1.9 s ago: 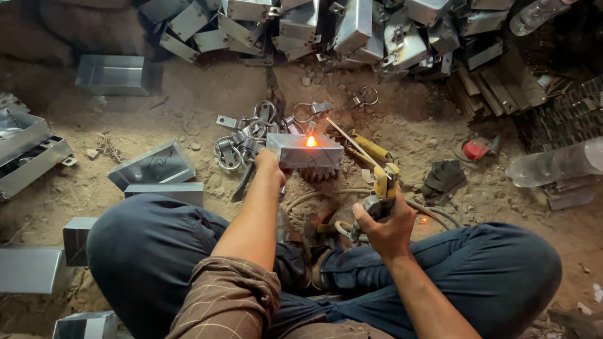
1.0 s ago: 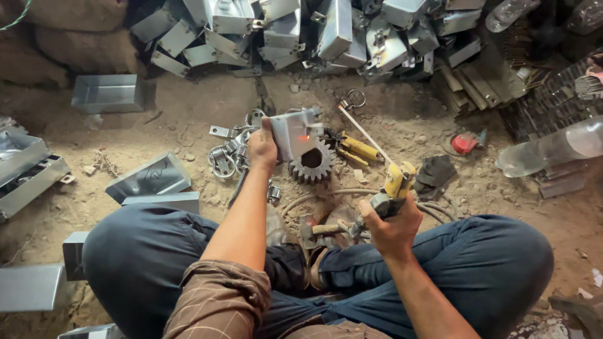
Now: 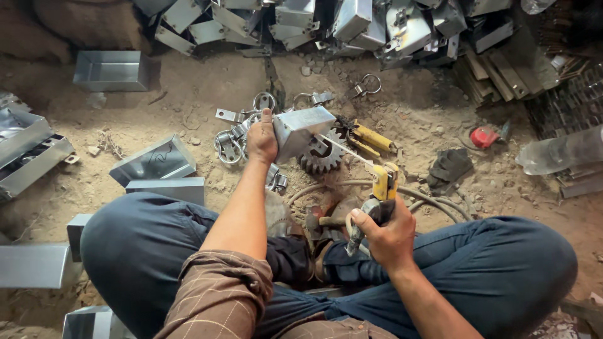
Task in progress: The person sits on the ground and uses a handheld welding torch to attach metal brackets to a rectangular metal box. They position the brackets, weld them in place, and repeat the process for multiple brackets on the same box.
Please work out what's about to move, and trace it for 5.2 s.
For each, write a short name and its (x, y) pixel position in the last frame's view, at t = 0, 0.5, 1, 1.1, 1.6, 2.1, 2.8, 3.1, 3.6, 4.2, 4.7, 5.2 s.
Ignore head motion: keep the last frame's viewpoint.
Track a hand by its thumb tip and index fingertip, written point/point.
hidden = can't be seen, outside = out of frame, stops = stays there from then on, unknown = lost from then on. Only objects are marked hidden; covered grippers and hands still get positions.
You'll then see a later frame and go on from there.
rectangular metal box with ring latch: (302, 131) (301, 132) (304, 133) (304, 133) (301, 132) (305, 133) (304, 132) (303, 131) (305, 132) (306, 133) (304, 125) (314, 120)
yellow and black welding electrode holder: (381, 195) (386, 193) (378, 193) (378, 192) (378, 192) (382, 193) (380, 192) (396, 191) (401, 189) (397, 189) (396, 191) (417, 191)
left hand: (266, 109)/(275, 129) (265, 110)/(273, 132) (268, 110)/(273, 131) (268, 110)/(273, 131) (269, 110)/(273, 131) (270, 110)/(274, 132) (284, 121)/(278, 130) (272, 110)/(279, 129) (271, 110)/(277, 129) (270, 109)/(277, 130) (273, 98)/(276, 122) (304, 98)/(311, 118)
right hand: (355, 211)/(370, 209) (361, 209)/(376, 207) (354, 211)/(368, 208) (353, 211)/(368, 208) (360, 212)/(378, 194) (358, 211)/(373, 208) (358, 213)/(370, 209) (369, 209)/(383, 203) (371, 202)/(387, 200) (366, 202)/(380, 200) (365, 204)/(379, 204) (381, 198)/(399, 198)

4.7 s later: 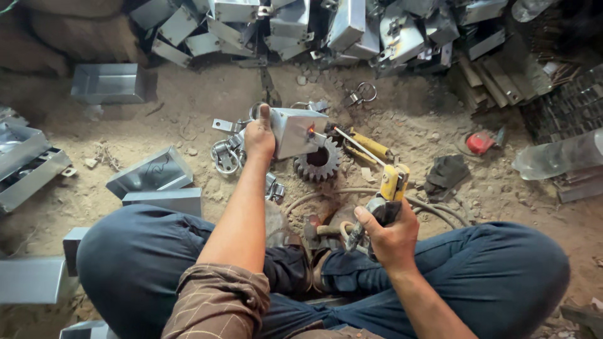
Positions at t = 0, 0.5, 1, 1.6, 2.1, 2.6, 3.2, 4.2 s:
rectangular metal box with ring latch: (298, 132) (307, 127) (306, 145) (315, 152) (315, 157) (317, 158) (318, 156) (311, 155)
yellow and black welding electrode holder: (389, 196) (410, 195) (427, 197) (426, 196) (420, 196) (420, 194) (424, 191) (435, 199)
left hand: (266, 106)/(270, 130) (296, 105)/(304, 125) (326, 168)/(315, 165) (321, 171)/(319, 165) (310, 122)/(313, 124) (308, 128)/(310, 125) (320, 139)/(318, 138) (319, 187)/(316, 189)
right hand: (359, 210)/(373, 209) (375, 203)/(392, 203) (389, 198)/(406, 199) (389, 199)/(404, 200) (385, 201)/(401, 198) (386, 201)/(402, 199) (388, 196)/(404, 195) (398, 199)/(416, 199)

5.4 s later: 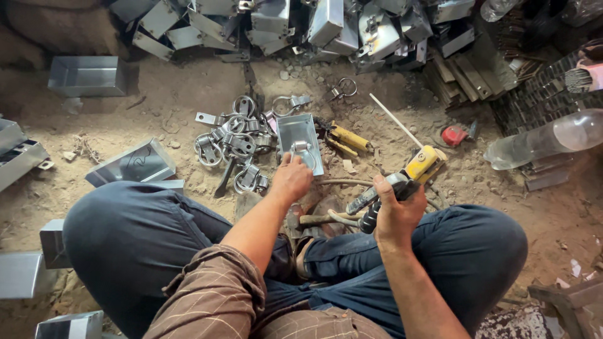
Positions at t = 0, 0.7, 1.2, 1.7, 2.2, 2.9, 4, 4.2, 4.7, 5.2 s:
rectangular metal box with ring latch: (300, 144) (303, 130) (305, 128) (295, 137) (304, 129) (296, 134) (299, 142) stops
yellow and black welding electrode holder: (413, 177) (412, 178) (412, 179) (396, 181) (383, 179) (383, 179) (361, 185) (364, 186) (361, 185) (364, 189)
left hand: (306, 179)/(303, 181) (314, 148)/(310, 152) (268, 110)/(279, 116) (257, 128)/(268, 131) (281, 118)/(269, 134) (270, 140)/(273, 143) (281, 77)/(277, 70) (264, 89)/(261, 65) (258, 115)/(259, 88) (257, 119)/(256, 95)
right hand: (380, 179)/(394, 179) (380, 180)/(395, 180) (380, 180)/(394, 181) (361, 188)/(379, 185) (351, 190)/(368, 186) (350, 189)/(367, 184) (337, 199)/(353, 195) (339, 198)/(355, 194) (337, 199)/(352, 195) (342, 205)/(354, 197)

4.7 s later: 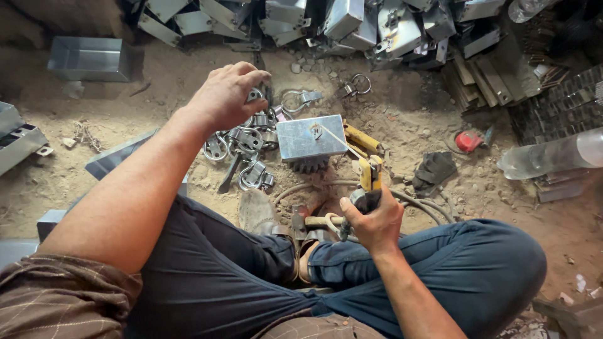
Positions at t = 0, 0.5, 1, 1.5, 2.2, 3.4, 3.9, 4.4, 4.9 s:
yellow and black welding electrode holder: (369, 186) (373, 189) (370, 189) (370, 188) (383, 189) (404, 167) (408, 140) (413, 139) (381, 155)
left hand: (265, 106)/(268, 77) (264, 111)/(265, 85) (263, 111)/(264, 87) (264, 111)/(265, 87) (265, 110)/(267, 85) (175, 237)/(163, 202) (250, 190)/(246, 186) (292, 174)/(286, 163) (360, 199)/(360, 204)
right hand: (344, 199)/(360, 195) (348, 205)/(362, 198) (344, 204)/(359, 199) (346, 206)/(361, 203) (353, 200)/(371, 195) (382, 156)/(392, 150) (381, 158)/(393, 154) (386, 154)/(398, 146) (357, 175)/(364, 161)

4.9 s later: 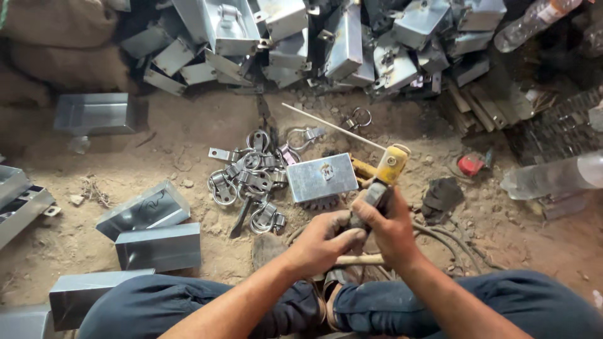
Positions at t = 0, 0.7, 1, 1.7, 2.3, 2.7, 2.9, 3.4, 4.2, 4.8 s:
yellow and black welding electrode holder: (382, 184) (360, 178) (364, 179) (349, 182) (357, 182) (349, 177) (350, 178) (348, 176) (330, 159) (337, 163)
dark cloth rag: (442, 199) (442, 199) (442, 199) (442, 199) (444, 210) (437, 207) (442, 204) (447, 204) (350, 212) (344, 210)
left hand: (362, 232)/(362, 236) (341, 223)/(339, 211) (344, 222)/(343, 209) (344, 219)/(337, 212) (349, 216)/(339, 215) (344, 213)/(337, 206) (345, 213)/(339, 208) (341, 211)/(335, 205) (335, 205)/(322, 204) (335, 209)/(331, 198)
right hand: (358, 205)/(364, 190) (339, 205)/(351, 188) (346, 205)/(359, 185) (383, 167)/(380, 161) (429, 220)/(437, 196) (426, 215)/(430, 191) (420, 219)/(426, 191) (430, 209)/(440, 196) (376, 218)/(369, 210) (348, 200)/(350, 177)

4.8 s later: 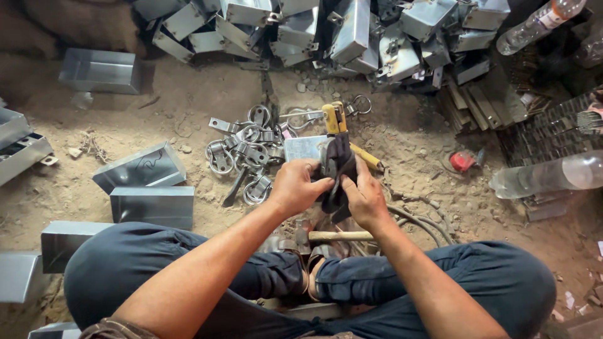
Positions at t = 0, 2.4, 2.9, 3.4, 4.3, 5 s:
yellow and black welding electrode holder: (336, 139) hidden hidden hidden (467, 111) (409, 133)
dark cloth rag: (339, 179) hidden hidden hidden (439, 161) (395, 154)
small flat metal bracket: hidden hidden hidden hidden (332, 161) (320, 146)
left hand: (331, 182)/(327, 173) outside outside outside (324, 153)/(328, 145) (320, 150)/(319, 151)

